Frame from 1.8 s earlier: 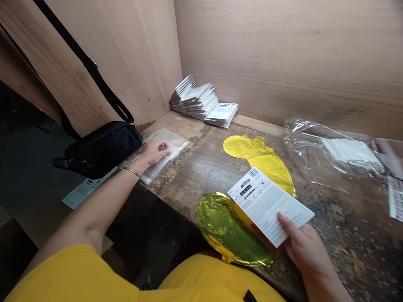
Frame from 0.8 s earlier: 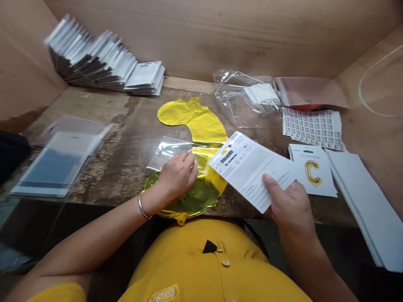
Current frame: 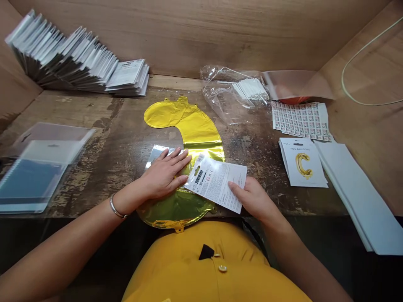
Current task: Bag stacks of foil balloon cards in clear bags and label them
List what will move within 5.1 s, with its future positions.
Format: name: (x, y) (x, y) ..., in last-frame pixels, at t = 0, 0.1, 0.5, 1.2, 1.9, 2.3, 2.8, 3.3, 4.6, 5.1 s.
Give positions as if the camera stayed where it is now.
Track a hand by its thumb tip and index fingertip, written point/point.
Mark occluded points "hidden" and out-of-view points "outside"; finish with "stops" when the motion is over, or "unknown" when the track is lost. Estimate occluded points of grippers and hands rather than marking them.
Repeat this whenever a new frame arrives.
white printed balloon card: (217, 182) (216, 183) (214, 182) (208, 162) (190, 159) (191, 155) (191, 164) (192, 160) (206, 156) (196, 155)
clear plastic sleeve: (171, 164) (172, 165) (171, 166) (171, 127) (187, 158) (190, 158) (191, 167) (193, 165) (207, 160) (196, 156)
left hand: (187, 176)/(191, 157) (187, 179)/(194, 159) (188, 185)/(196, 165) (178, 158)/(182, 155) (188, 160)/(186, 154) (196, 168)/(198, 160) (192, 171)/(192, 163) (201, 187)/(203, 174) (196, 184)/(191, 162) (204, 175)/(201, 159)
right hand: (226, 183)/(219, 183) (226, 183)/(220, 182) (225, 181)/(219, 180) (227, 171)/(217, 165) (209, 177)/(211, 185) (210, 174)/(214, 182) (210, 179)/(212, 191) (215, 174)/(214, 181) (214, 168)/(216, 161) (241, 103)/(240, 100)

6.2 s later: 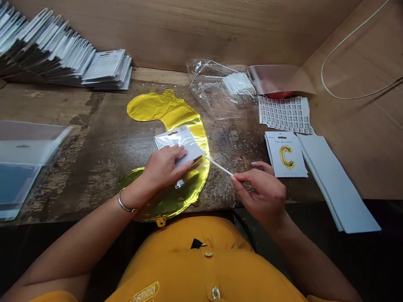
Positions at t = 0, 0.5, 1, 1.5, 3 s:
thin white straw: (219, 166) (219, 166) (200, 163) (196, 162) hidden
left hand: (191, 162)/(188, 154) (193, 165)/(188, 155) (191, 170)/(191, 148) (189, 168)/(192, 150) (165, 188)/(179, 180)
right hand: (235, 179)/(236, 183) (225, 172)/(227, 180) (209, 161)/(210, 163) (204, 156)/(205, 157) (183, 191)/(178, 194)

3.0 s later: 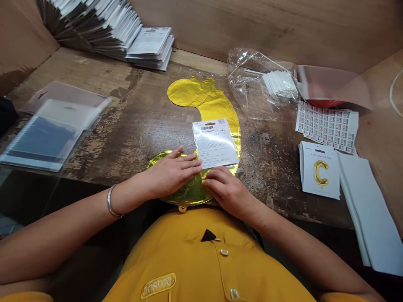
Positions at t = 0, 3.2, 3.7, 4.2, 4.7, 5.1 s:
white printed balloon card: (215, 143) (247, 152) (253, 154) (238, 145) (227, 146) (231, 143)
clear plastic sleeve: (215, 147) (247, 153) (252, 155) (238, 145) (227, 146) (231, 143)
left hand: (189, 175)/(203, 171) (216, 177)/(217, 176) (218, 175)/(218, 176) (204, 159)/(203, 146) (211, 151)/(200, 121) (216, 135)/(206, 120)
right hand: (208, 182)/(202, 184) (286, 239)/(298, 262) (263, 192)/(262, 184) (232, 168)/(235, 173) (235, 162)/(236, 158) (238, 160)/(245, 146)

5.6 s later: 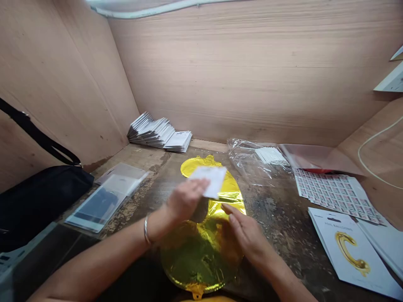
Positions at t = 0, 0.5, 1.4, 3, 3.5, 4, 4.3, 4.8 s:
white printed balloon card: (208, 181) (181, 139) stops
clear plastic sleeve: (208, 181) (181, 139) stops
gold foil letter C balloon: (222, 210) (225, 208) (227, 209) (224, 223) (222, 217) (222, 219) (221, 219) (217, 211)
left hand: (199, 188)/(209, 178) (181, 144)/(184, 137) (195, 225)/(192, 218) unknown
right hand: (227, 218)/(219, 209) (226, 231)/(218, 217) (228, 233)/(223, 217) (244, 227)/(239, 227) (223, 195)/(225, 192) (222, 197)/(224, 194) (223, 206)/(221, 192) (212, 245)/(211, 218)

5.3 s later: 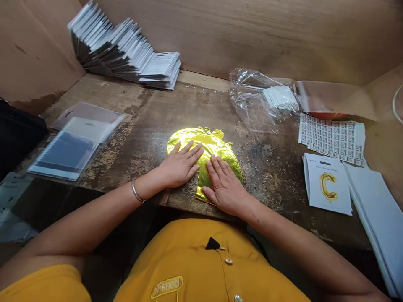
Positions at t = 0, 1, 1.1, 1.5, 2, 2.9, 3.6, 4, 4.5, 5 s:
gold foil letter C balloon: (211, 158) (210, 162) (210, 163) (211, 164) (210, 159) (213, 139) (205, 158) (200, 154) (199, 145) (201, 147)
left hand: (198, 165)/(204, 150) (204, 218)/(213, 203) (205, 219)/(215, 204) (205, 219)/(216, 205) (164, 185)/(171, 180) (190, 114)/(184, 116) (198, 192)/(198, 197) (187, 207)/(201, 167) (187, 159)/(185, 141) (199, 155)/(199, 141)
right hand: (203, 188)/(206, 162) (224, 227)/(218, 200) (235, 228)/(229, 203) (248, 226)/(236, 205) (210, 197)/(202, 180) (224, 191)/(220, 168) (235, 189)/(226, 168) (227, 172)/(220, 175) (220, 151)/(226, 159) (222, 153)/(225, 161)

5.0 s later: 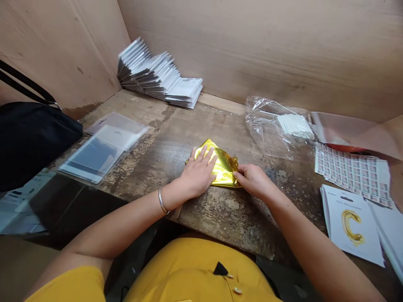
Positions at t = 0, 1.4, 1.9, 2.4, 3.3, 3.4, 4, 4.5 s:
gold foil letter C balloon: (215, 165) (213, 163) (216, 162) (219, 187) (220, 175) (220, 176) (218, 174) (226, 189)
left hand: (213, 173)/(214, 160) (209, 172)/(213, 157) (210, 173)/(214, 157) (204, 195)/(205, 195) (205, 179)/(210, 176) (204, 180)/(214, 178) (190, 182)/(200, 174) (230, 215)/(224, 216)
right hand: (236, 174)/(238, 182) (210, 183)/(213, 162) (234, 183)/(224, 176) (232, 219)/(222, 195) (230, 186)/(234, 194) (230, 186)/(234, 192) (214, 197)/(218, 174) (231, 208)/(227, 204)

